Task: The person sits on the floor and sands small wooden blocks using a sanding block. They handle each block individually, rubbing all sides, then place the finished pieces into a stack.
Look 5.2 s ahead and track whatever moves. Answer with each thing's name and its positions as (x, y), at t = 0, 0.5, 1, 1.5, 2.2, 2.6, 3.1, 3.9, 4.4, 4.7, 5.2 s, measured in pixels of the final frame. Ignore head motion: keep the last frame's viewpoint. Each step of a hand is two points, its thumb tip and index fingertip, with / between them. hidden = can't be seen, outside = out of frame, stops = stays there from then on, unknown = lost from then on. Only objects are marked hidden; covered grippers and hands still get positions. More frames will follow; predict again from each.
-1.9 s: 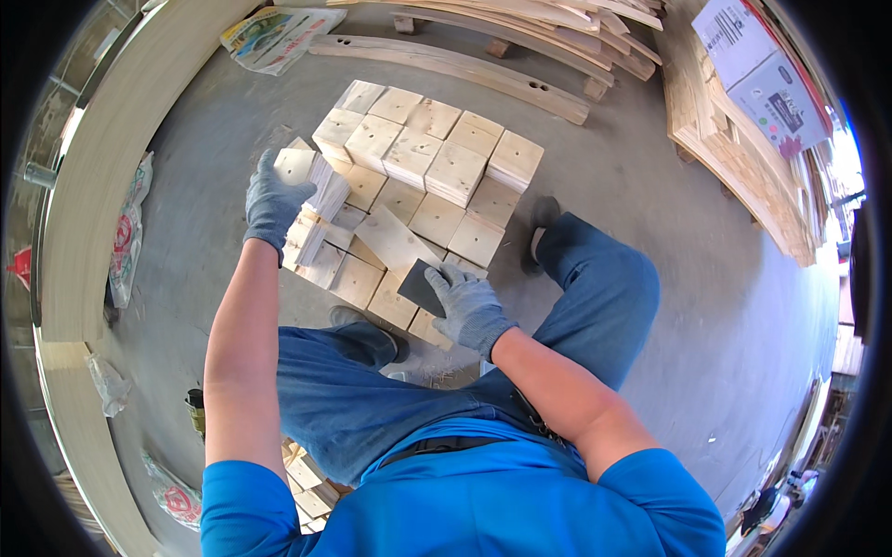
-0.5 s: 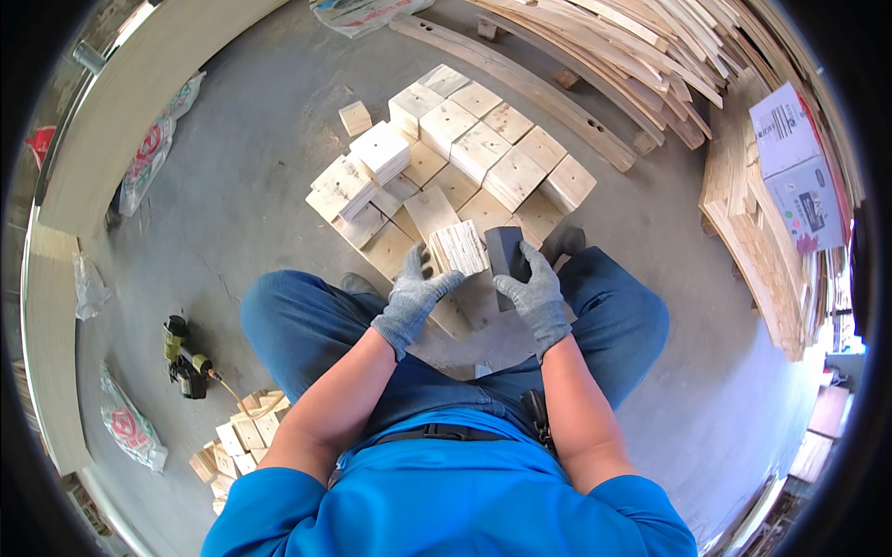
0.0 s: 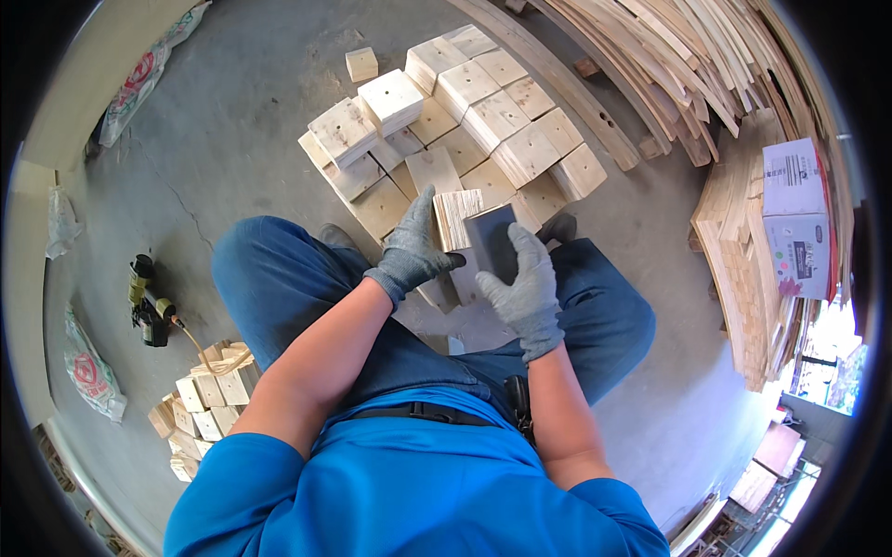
dark grey sanding block: (496, 245) (480, 169) (485, 262) (465, 186) (458, 178) (478, 269) (491, 177) (512, 199) (535, 223) (511, 224) (531, 227)
left hand: (461, 260)/(428, 190) (464, 253)/(441, 194) (465, 257)/(443, 198) (469, 253)/(443, 193) (468, 253)/(442, 194) (468, 254)/(444, 198) (464, 253)/(445, 195) (462, 256)/(441, 196) (475, 247)/(450, 193) (468, 249)/(442, 214) (465, 231)/(453, 216)
right hand: (485, 275)/(515, 229) (471, 192)/(490, 153) (476, 290)/(490, 241) (459, 213)/(471, 168) (454, 203)/(465, 160) (473, 296)/(482, 251) (479, 203)/(500, 160) (499, 217)/(526, 181) (513, 241)/(549, 205) (494, 254)/(521, 211) (510, 255)/(540, 215)

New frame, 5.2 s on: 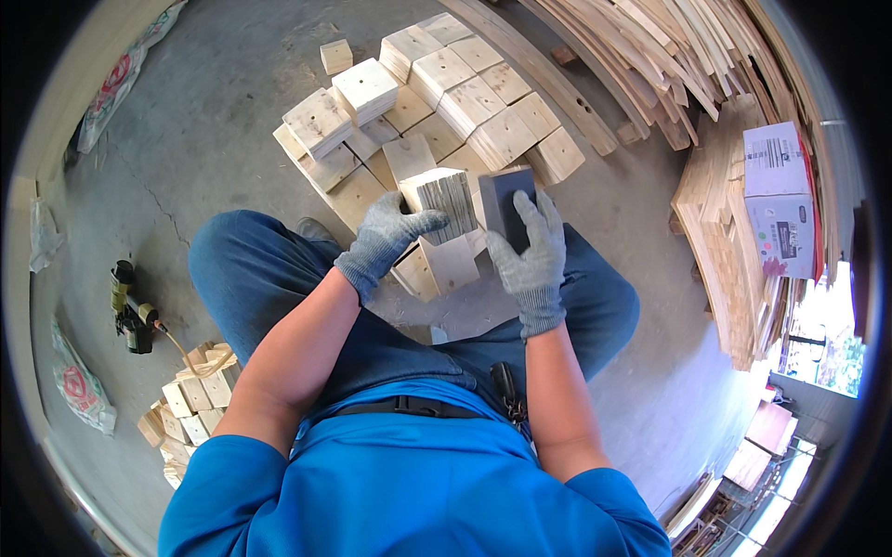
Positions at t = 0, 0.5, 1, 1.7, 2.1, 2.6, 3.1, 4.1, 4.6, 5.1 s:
dark grey sanding block: (509, 210) (493, 216) (497, 221) (468, 237) (468, 167) (496, 256) (474, 158) (495, 213) (484, 158) (500, 239)
left hand: (442, 217)/(429, 203) (445, 224)/(422, 204) (448, 245)/(408, 169) (443, 240)/(419, 180) (446, 238)/(419, 178) (445, 241)/(423, 183) stops
right hand: (489, 239)/(517, 198) (476, 238)/(502, 200) (482, 239)/(507, 203) (458, 265)/(472, 219) (457, 191)/(475, 153) (481, 275)/(503, 234) (459, 181)/(477, 144) (479, 236)/(500, 197) (471, 181)/(487, 146) (480, 262)/(502, 222)

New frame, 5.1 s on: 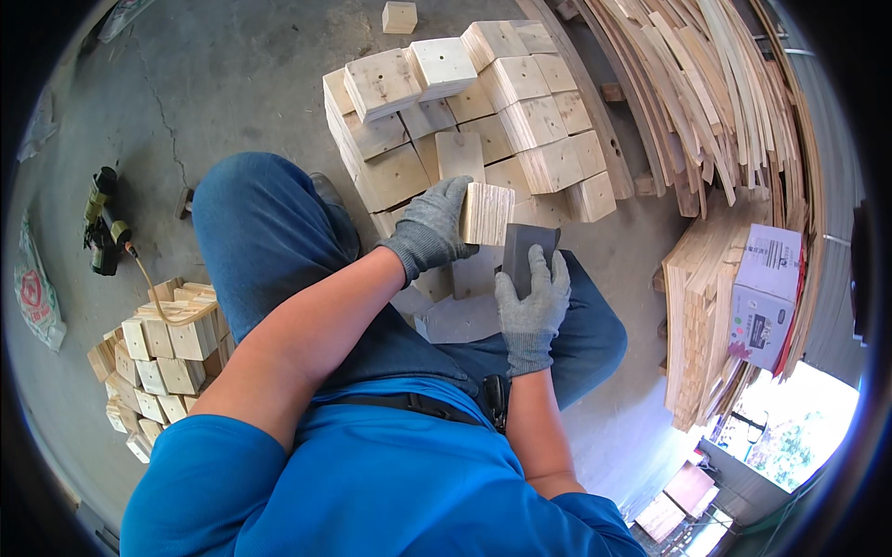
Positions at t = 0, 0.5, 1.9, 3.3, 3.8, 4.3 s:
dark grey sanding block: (528, 262) (512, 193) (516, 175) (496, 254) (511, 206) (522, 227)
right hand: (502, 277)/(536, 247) (490, 216)/(517, 182) (496, 198)/(520, 165) (478, 279)/(500, 239) (489, 229)/(519, 192) (501, 245)/(530, 209)

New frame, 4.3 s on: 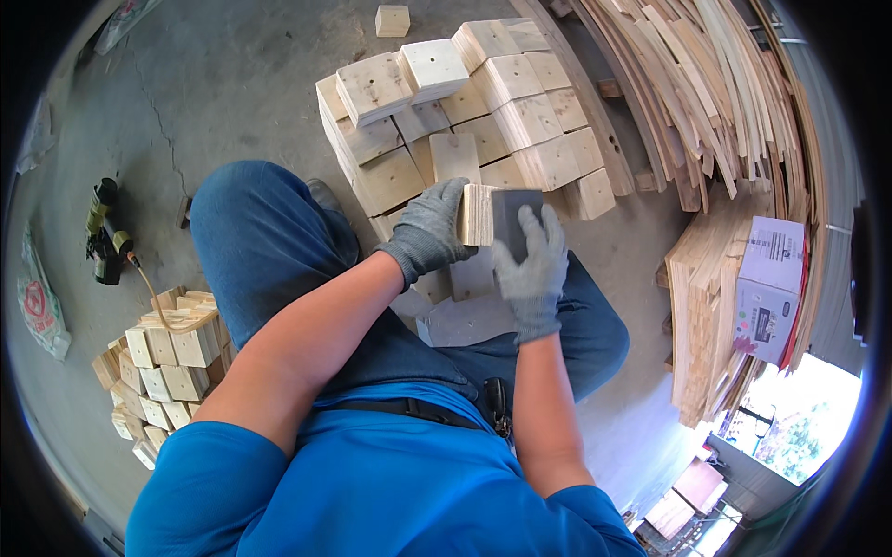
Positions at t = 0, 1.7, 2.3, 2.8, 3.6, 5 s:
dark grey sanding block: (517, 227) (513, 268) (510, 267) (519, 266) (526, 177) (506, 237)
left hand: (473, 242)/(464, 182) (473, 233)/(463, 184) (474, 214)/(452, 189) (472, 233)/(447, 157) (471, 234)/(465, 163) (469, 241)/(468, 170)
right hand: (497, 246)/(525, 209) (506, 273)/(525, 258) (501, 272)/(523, 256) (506, 272)/(533, 256) (508, 198)/(532, 167) (484, 261)/(510, 224)

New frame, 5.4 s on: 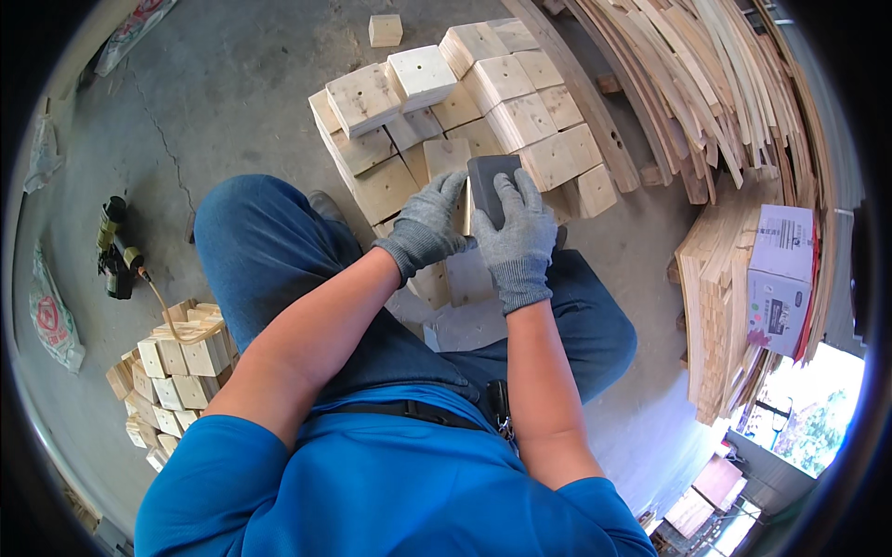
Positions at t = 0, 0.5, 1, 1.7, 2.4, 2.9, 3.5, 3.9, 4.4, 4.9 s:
dark grey sanding block: (496, 192) (498, 247) (497, 216) (496, 217) (498, 228) (495, 225) (495, 213) (497, 227) stops
right hand: (481, 217)/(502, 181) (479, 274)/(502, 235) (479, 242)/(502, 204) (480, 245)/(501, 206) (480, 255)/(502, 218) (479, 251)/(499, 214) (478, 237)/(500, 201) (479, 254)/(502, 215) stops

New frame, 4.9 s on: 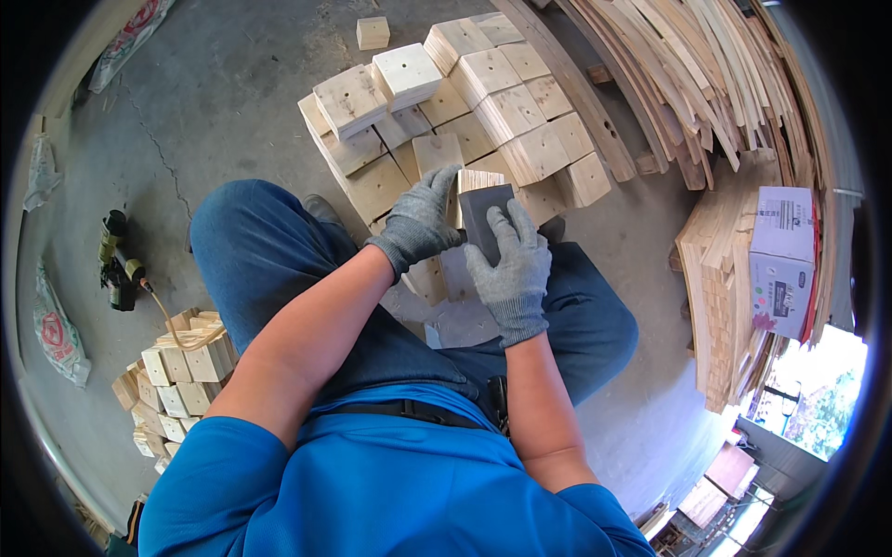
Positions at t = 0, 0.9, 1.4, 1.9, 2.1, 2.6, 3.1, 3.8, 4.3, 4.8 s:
dark grey sanding block: (488, 223) (489, 224) (487, 220) (489, 199) (493, 242) (491, 161) (494, 254) (571, 199) (585, 229) (579, 234)
small layered wooden block: (479, 198) (479, 199) (479, 198) (479, 199) (481, 200) (480, 199) (480, 202) (480, 203) (472, 197) (471, 171)
left hand: (464, 237)/(453, 168) (464, 236)/(454, 167) (462, 236)/(452, 168) (464, 236)/(454, 169) (465, 237)/(454, 170) (466, 235)/(455, 170) (462, 237)/(455, 173) (462, 239)/(452, 169) (461, 237)/(449, 157) (457, 208)/(463, 137)
right hand: (475, 252)/(494, 213) (473, 251)/(494, 211) (474, 246)/(494, 207) (475, 226)/(496, 186) (478, 270)/(500, 226) (479, 186)/(498, 150) (480, 283)/(499, 241) (568, 203)/(589, 179) (592, 232)/(592, 214) (583, 237)/(587, 217)

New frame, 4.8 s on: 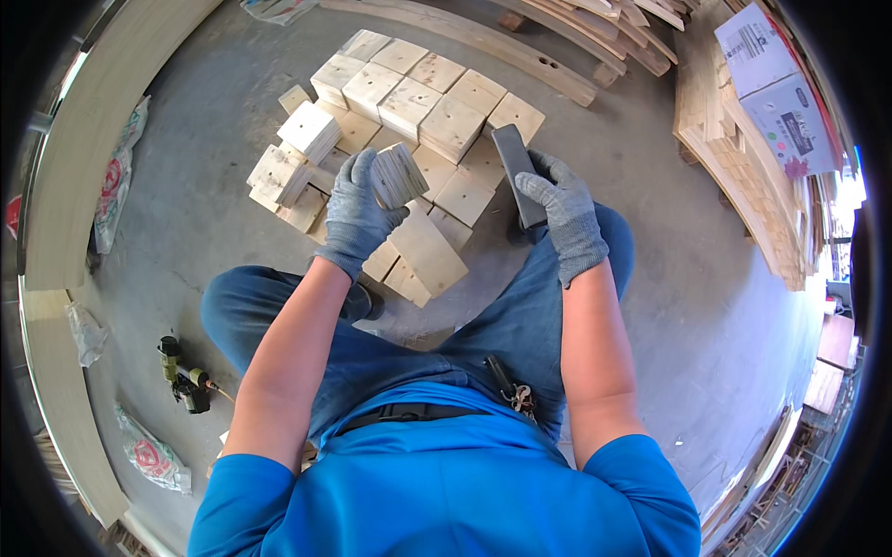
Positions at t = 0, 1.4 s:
dark grey sanding block: (520, 177) (429, 230)
small layered wooden block: (394, 177) (412, 204)
left hand: (402, 214)/(369, 154) (421, 239)/(381, 189)
right hand: (518, 178)/(524, 156) (432, 259)/(427, 214)

